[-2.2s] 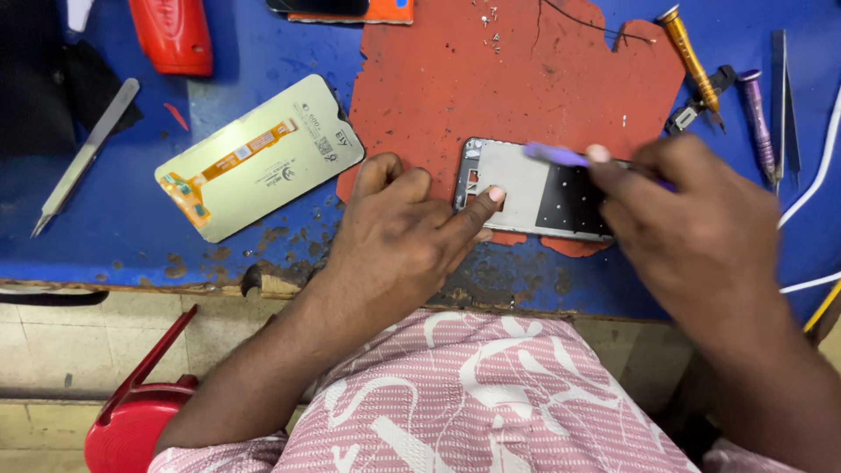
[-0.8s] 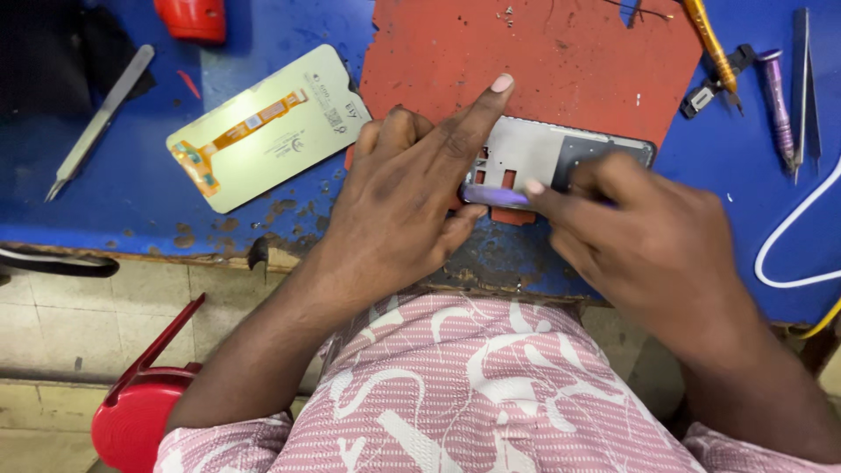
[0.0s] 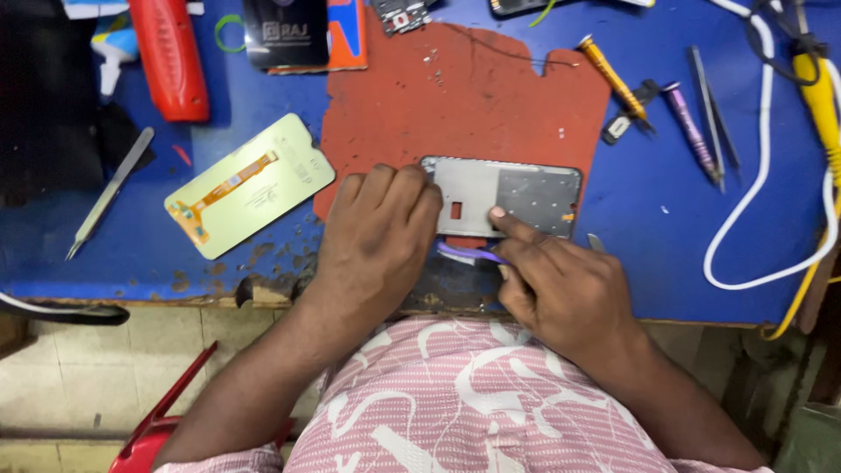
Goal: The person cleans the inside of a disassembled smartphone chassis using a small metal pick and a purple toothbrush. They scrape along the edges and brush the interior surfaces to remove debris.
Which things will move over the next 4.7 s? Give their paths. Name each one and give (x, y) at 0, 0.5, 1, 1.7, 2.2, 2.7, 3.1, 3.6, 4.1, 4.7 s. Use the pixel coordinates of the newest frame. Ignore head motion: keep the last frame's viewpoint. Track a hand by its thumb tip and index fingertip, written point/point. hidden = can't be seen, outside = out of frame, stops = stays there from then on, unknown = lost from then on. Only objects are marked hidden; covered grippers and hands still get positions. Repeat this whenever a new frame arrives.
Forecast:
purple toothbrush: (513, 263) (514, 259) (513, 261) (486, 240) (533, 242) (706, 203) (682, 201) (685, 215) stops
gray and black smartphone chassis: (501, 198) (501, 198) (501, 198) (501, 198) (501, 198) (501, 198) (501, 198) (501, 198) (485, 188) (520, 159)
small metal pick blade: (598, 246) (598, 246) (598, 246) (598, 246) (598, 246) (598, 246) (598, 246) (603, 245) (616, 242) (571, 221)
left hand: (426, 217)/(429, 193) (430, 212)/(433, 185) (356, 178)/(348, 183) (441, 243)/(414, 126) (441, 246)/(423, 136) (442, 245)/(429, 139) (443, 241)/(445, 145) (448, 239)/(452, 136) (466, 242)/(408, 111) (525, 177)/(517, 84)
right hand: (511, 268)/(511, 249) (511, 265)/(512, 246) (507, 262)/(508, 252) (473, 251)/(471, 230) (519, 260)/(529, 253) (711, 237)/(712, 217) (673, 214)/(682, 204) (604, 251)/(615, 241) (620, 244)/(629, 235) (577, 220)/(582, 213)

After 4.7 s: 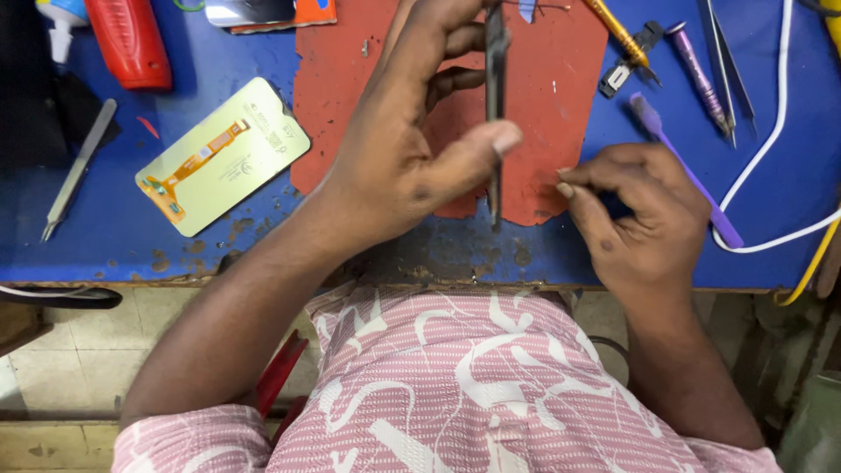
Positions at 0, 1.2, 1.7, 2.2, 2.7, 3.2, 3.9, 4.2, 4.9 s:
gray and black smartphone chassis: (495, 112) (496, 125) (477, 113) (506, 109) (496, 100) (496, 94) (492, 92) (493, 95) (502, 153)
small metal pick blade: (561, 183) (512, 187) (531, 167) (532, 160) (531, 162) (534, 161) (529, 159) (527, 160) (527, 165)
left hand: (499, 130)/(480, 19) (496, 188)/(466, 34) (482, 163)/(433, 18) (498, 175)/(481, 19) (498, 139)/(473, 15) (500, 144)/outside (495, 146)/outside (498, 155)/outside (513, 236)/(495, 118)
right hand: (569, 181)/(573, 173) (508, 191)/(522, 174) (539, 167)/(543, 159) (540, 164)/(548, 156) (539, 165)/(546, 158) (542, 166)/(552, 156) (537, 163)/(545, 152) (536, 165)/(543, 156) (538, 175)/(543, 161)

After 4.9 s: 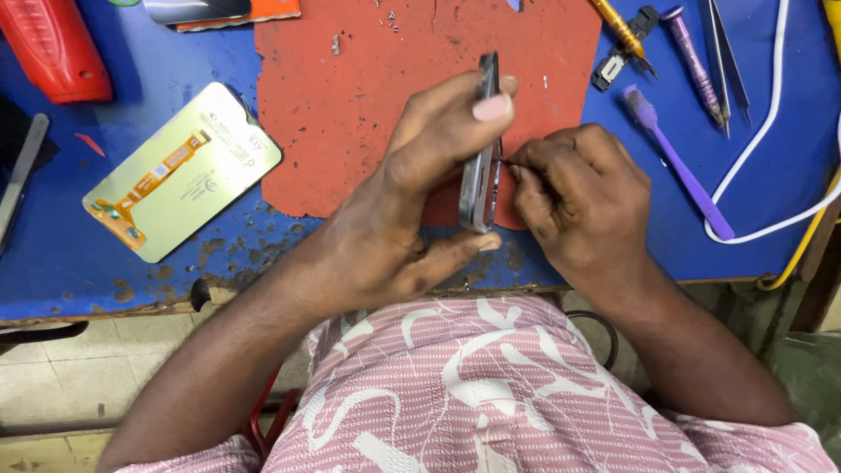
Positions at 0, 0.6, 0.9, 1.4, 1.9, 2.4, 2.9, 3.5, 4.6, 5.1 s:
gray and black smartphone chassis: (484, 155) (489, 207) (485, 214) (482, 216) (477, 214) (472, 165) (479, 201) (478, 211) (462, 107) (487, 115)
small metal pick blade: (510, 163) (512, 176) (506, 180) (506, 169) (503, 182) (510, 163) (510, 164) (506, 187) (530, 153) (503, 156)
left hand: (499, 244)/(474, 131) (468, 239)/(508, 212) (467, 239)/(510, 218) (466, 243)/(504, 225) (464, 239)/(504, 216) (494, 240)/(468, 135) (454, 242)/(499, 206) (440, 238)/(502, 210) (472, 184)/(410, 25) (496, 125)/(491, 46)
right hand: (522, 173)/(527, 160) (511, 178)/(526, 166) (510, 181)/(521, 167) (514, 175)/(524, 163) (512, 185)/(522, 174) (521, 168)/(528, 157) (518, 169)/(530, 160) (509, 189)/(521, 175) (551, 156)/(544, 145) (511, 155)/(516, 146)

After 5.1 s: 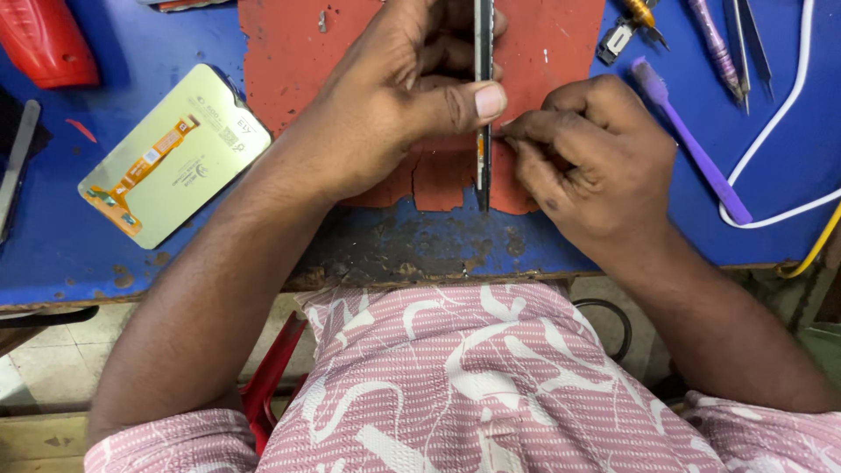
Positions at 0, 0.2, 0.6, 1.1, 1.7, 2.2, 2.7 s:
gray and black smartphone chassis: (484, 92) (482, 92) (483, 96) (475, 119) (477, 167) (485, 199) (473, 177)
small metal pick blade: (503, 137) (499, 146) (497, 167) (502, 156) (517, 145) (512, 148) (510, 147)
left hand: (493, 102)/(488, 15) (495, 101)/(489, 11) (484, 140)/outside (476, 204)/(467, 71) (469, 215)/(480, 155) (457, 223)/(501, 204) (469, 218)/(482, 161)
right hand: (513, 136)/(517, 125) (515, 149)/(517, 135) (504, 178)/(511, 160) (517, 164)/(518, 146) (521, 150)/(527, 137) (519, 154)/(530, 145) (525, 158)/(533, 143)

